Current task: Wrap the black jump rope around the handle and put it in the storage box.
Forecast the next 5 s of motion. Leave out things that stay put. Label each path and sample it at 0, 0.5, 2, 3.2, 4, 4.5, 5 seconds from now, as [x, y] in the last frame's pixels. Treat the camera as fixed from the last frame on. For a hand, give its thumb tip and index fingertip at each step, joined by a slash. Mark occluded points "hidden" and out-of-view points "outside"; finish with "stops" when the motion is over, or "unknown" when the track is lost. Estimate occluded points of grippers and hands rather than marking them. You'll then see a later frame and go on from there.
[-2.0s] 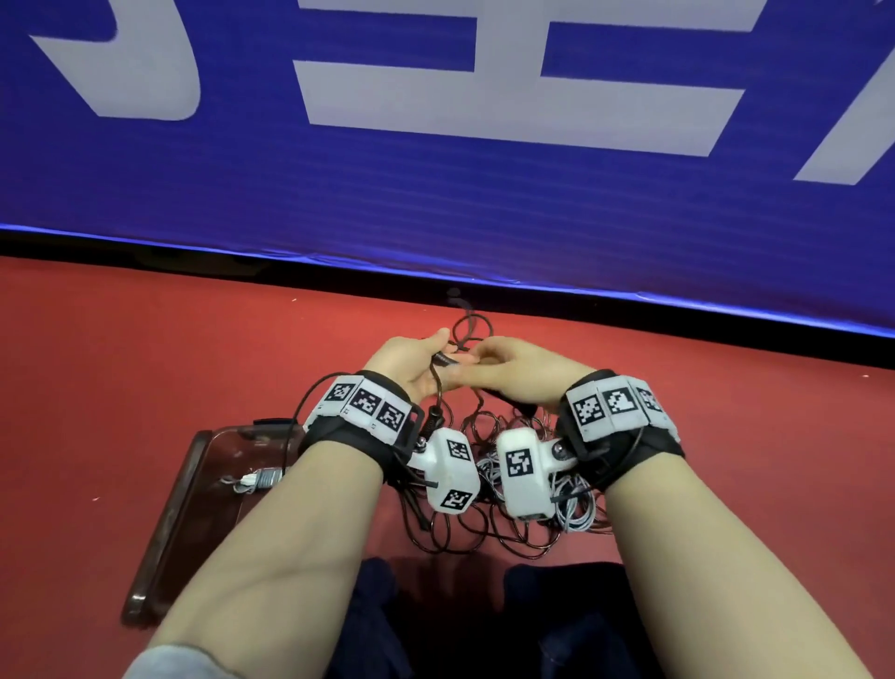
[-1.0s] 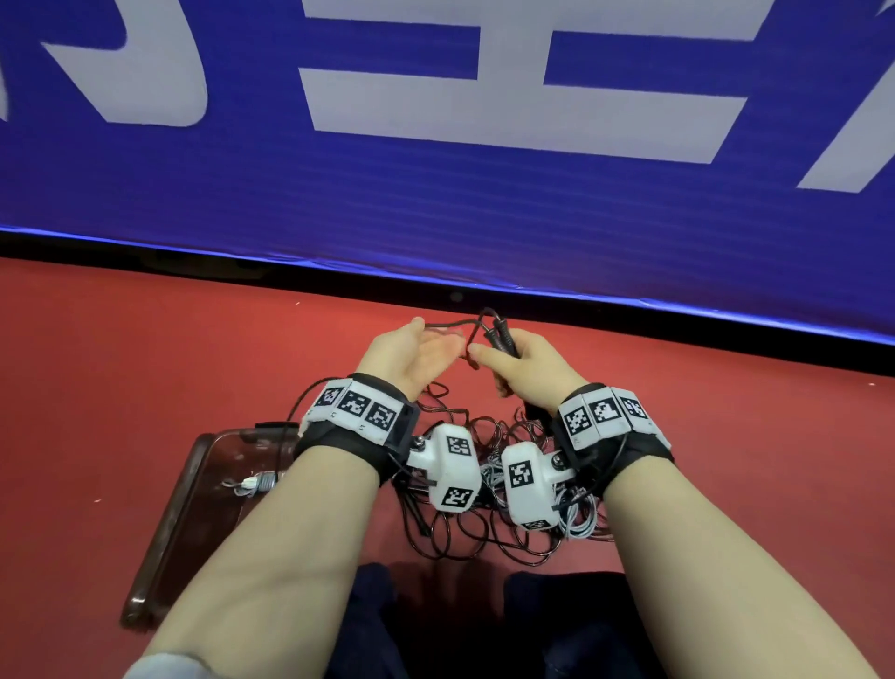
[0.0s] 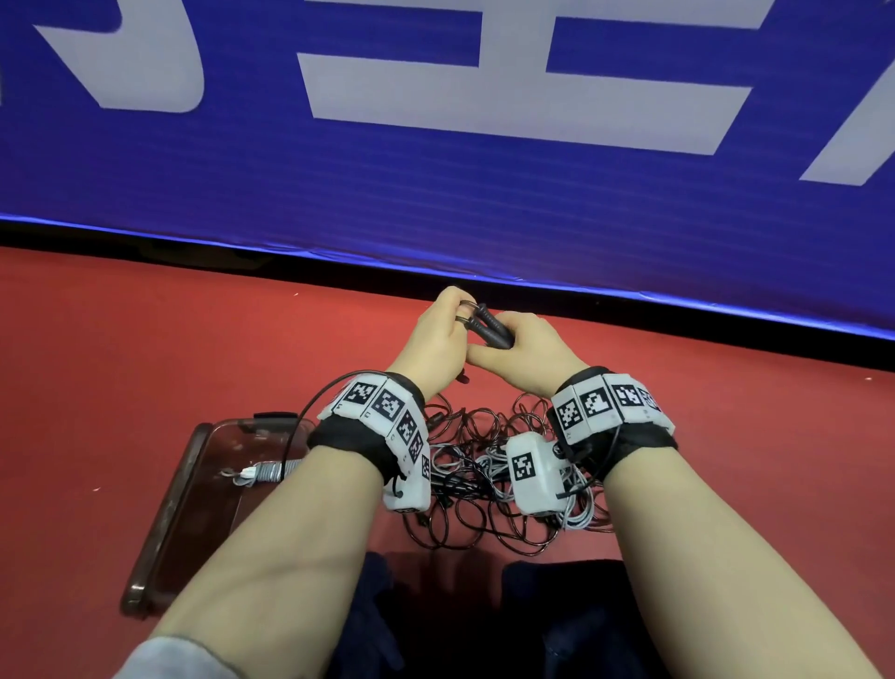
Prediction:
black jump rope: [491, 330] [526, 323] [520, 313] [490, 379] [495, 337] [504, 328] [498, 321]
left hand: [450, 312]/[474, 307] [485, 308]/[481, 328] [513, 354]/[520, 340] [473, 382]/[482, 360] [466, 334]/[466, 313] [489, 304]/[478, 316] [498, 310]/[475, 305]
right hand: [458, 348]/[497, 348] [476, 327]/[521, 324] [492, 290]/[487, 308] [485, 382]/[509, 392] [491, 357]/[509, 355] [488, 350]/[519, 362] [486, 343]/[499, 355]

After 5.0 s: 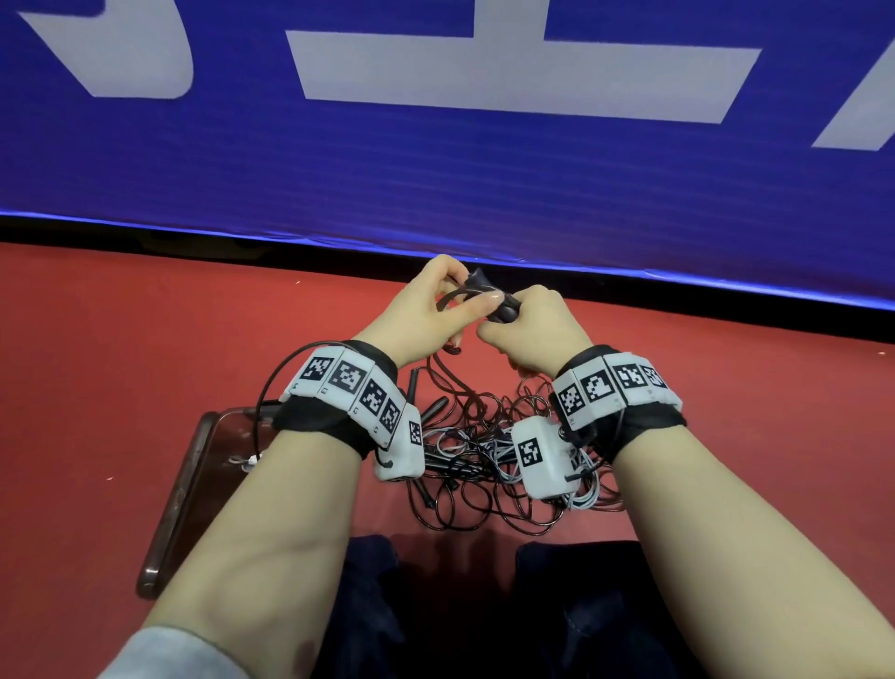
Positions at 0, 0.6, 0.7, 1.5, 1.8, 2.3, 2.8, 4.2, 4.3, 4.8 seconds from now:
black jump rope: [496, 301] [497, 307] [499, 307] [503, 297] [501, 291] [510, 288] [515, 311] [536, 300] [535, 313] [476, 372]
left hand: [495, 290]/[473, 285] [492, 282]/[495, 284] [496, 281]/[496, 285] [475, 268]/[472, 279] [469, 271]/[476, 273] [474, 282]/[484, 296] [494, 363]/[495, 348] [511, 340]/[512, 358] [505, 347]/[500, 364] [447, 331]/[481, 329]
right hand: [485, 324]/[498, 336] [454, 335]/[483, 317] [457, 333]/[487, 327] [481, 323]/[503, 319] [475, 321]/[504, 314] [484, 316]/[508, 314] [513, 334]/[516, 330] [539, 324]/[542, 329] [544, 336]/[543, 338] [496, 377]/[500, 379]

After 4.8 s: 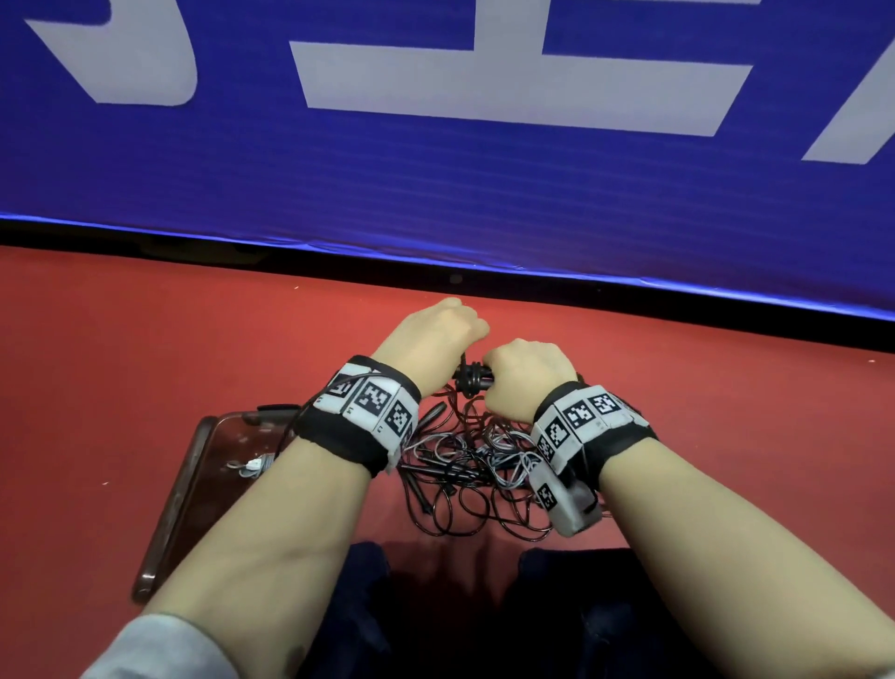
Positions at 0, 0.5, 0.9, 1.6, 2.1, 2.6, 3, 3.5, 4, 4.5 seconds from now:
black jump rope: [475, 378] [484, 326] [527, 323] [461, 389] [500, 311] [488, 317] [491, 317] [502, 318] [512, 364] [473, 373]
left hand: [447, 337]/[481, 336] [466, 346]/[472, 363] [494, 401]/[495, 375] [444, 362]/[460, 341] [539, 354]/[509, 298] [492, 283]/[480, 287] [492, 277]/[491, 285] [519, 293]/[488, 361] [464, 380]/[492, 379] [448, 345]/[487, 333]
right hand: [496, 383]/[499, 384] [495, 339]/[501, 349] [542, 348]/[536, 345] [472, 386]/[482, 393] [487, 333]/[489, 340] [468, 346]/[477, 319] [460, 349]/[486, 345] [515, 342]/[514, 345] [534, 384]/[531, 378] [505, 389]/[501, 390]

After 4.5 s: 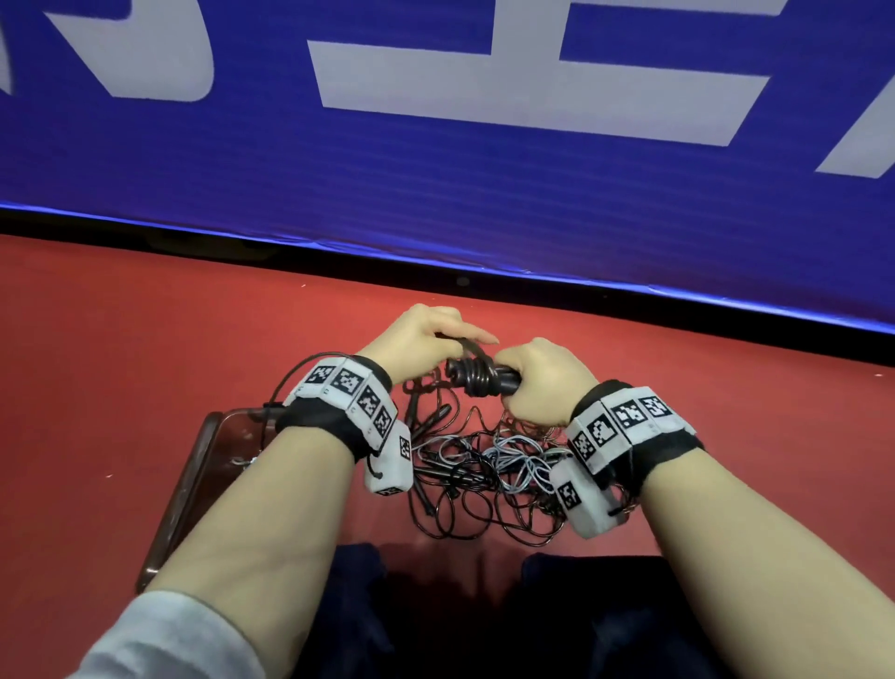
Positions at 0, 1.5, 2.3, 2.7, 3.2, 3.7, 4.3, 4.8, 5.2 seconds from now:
black jump rope: [485, 377] [494, 330] [500, 386] [474, 387] [522, 299] [515, 289] [515, 294] [548, 291] [565, 336]
left hand: [460, 347]/[500, 337] [474, 338]/[478, 350] [488, 358]/[506, 368] [484, 355]/[513, 338] [527, 354]/[535, 326] [537, 292]/[533, 325] [530, 293]/[522, 331] [530, 332]/[521, 348] [539, 361]/[519, 369]
right hand: [516, 393]/[513, 395] [506, 362]/[509, 363] [524, 399]/[521, 398] [500, 389]/[505, 398] [533, 337]/[541, 338] [517, 314]/[522, 311] [503, 353]/[516, 345] [563, 336]/[561, 331] [585, 373]/[580, 369]

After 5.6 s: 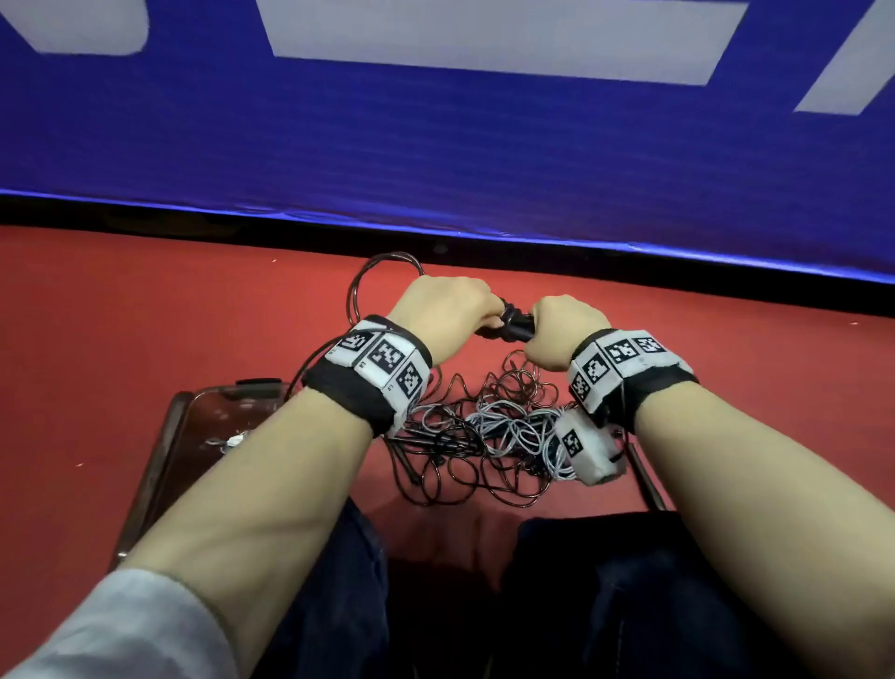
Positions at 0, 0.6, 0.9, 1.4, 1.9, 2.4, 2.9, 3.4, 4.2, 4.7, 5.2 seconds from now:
black jump rope: [512, 323] [473, 347] [479, 292] [507, 250] [529, 266] [541, 261] [600, 226] [581, 231] [540, 265] [554, 292] [500, 380]
left hand: [503, 307]/[493, 313] [490, 310]/[494, 309] [479, 291]/[494, 296] [508, 282]/[508, 310] [521, 332]/[522, 347] [514, 323]/[527, 328] [489, 324]/[509, 315] [483, 346]/[464, 357] [541, 304]/[540, 327] [535, 314]/[515, 323] [482, 335]/[516, 336]
right hand: [537, 343]/[537, 341] [519, 371]/[520, 362] [512, 353]/[535, 323] [524, 322]/[532, 301] [550, 307]/[552, 294] [549, 319]/[554, 294] [585, 290]/[585, 267] [573, 298]/[577, 276] [561, 326]/[544, 301] [577, 317]/[564, 300] [539, 382]/[510, 386]

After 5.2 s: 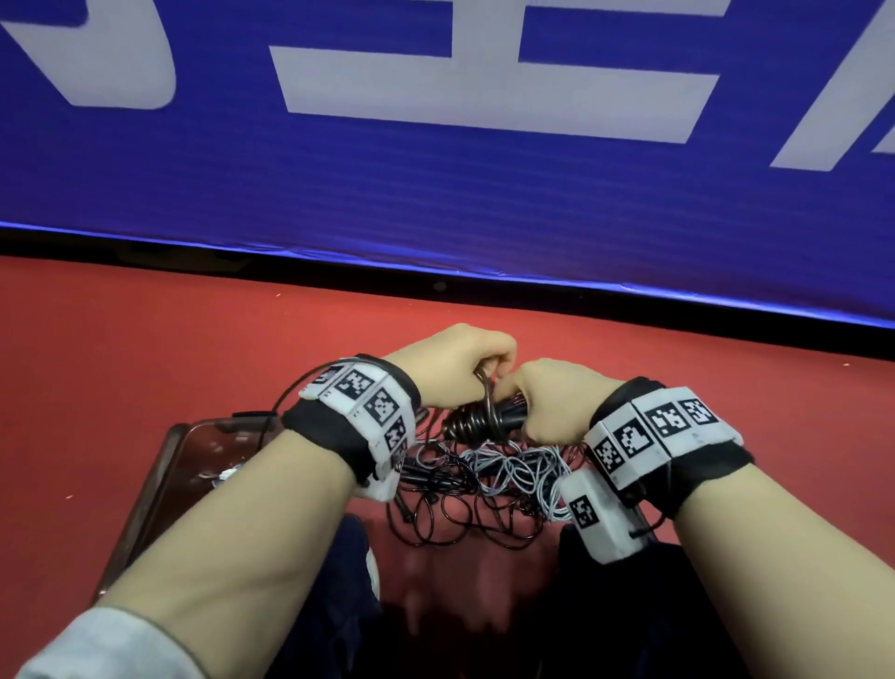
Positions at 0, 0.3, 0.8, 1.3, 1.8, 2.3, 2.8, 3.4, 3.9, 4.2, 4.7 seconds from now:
black jump rope: [487, 419] [494, 376] [523, 285] [520, 293] [482, 329] [469, 433] [452, 431] [528, 316] [512, 357] [482, 425] [502, 386]
left hand: [470, 374]/[502, 375] [503, 364]/[518, 347] [516, 315]/[526, 320] [555, 287]/[516, 345] [506, 333]/[479, 348] [500, 404]/[466, 407] [498, 395]/[439, 415] [501, 327]/[506, 338] [509, 382]/[503, 365] [494, 406]/[488, 397] [506, 362]/[502, 377]
right hand: [525, 421]/[496, 424] [518, 422]/[507, 420] [534, 341]/[557, 334] [538, 315]/[552, 296] [493, 378]/[521, 277] [502, 415]/[439, 335] [478, 431]/[477, 399] [541, 372]/[506, 344] [509, 410]/[501, 397] [500, 466]/[509, 450] [499, 411]/[517, 407]

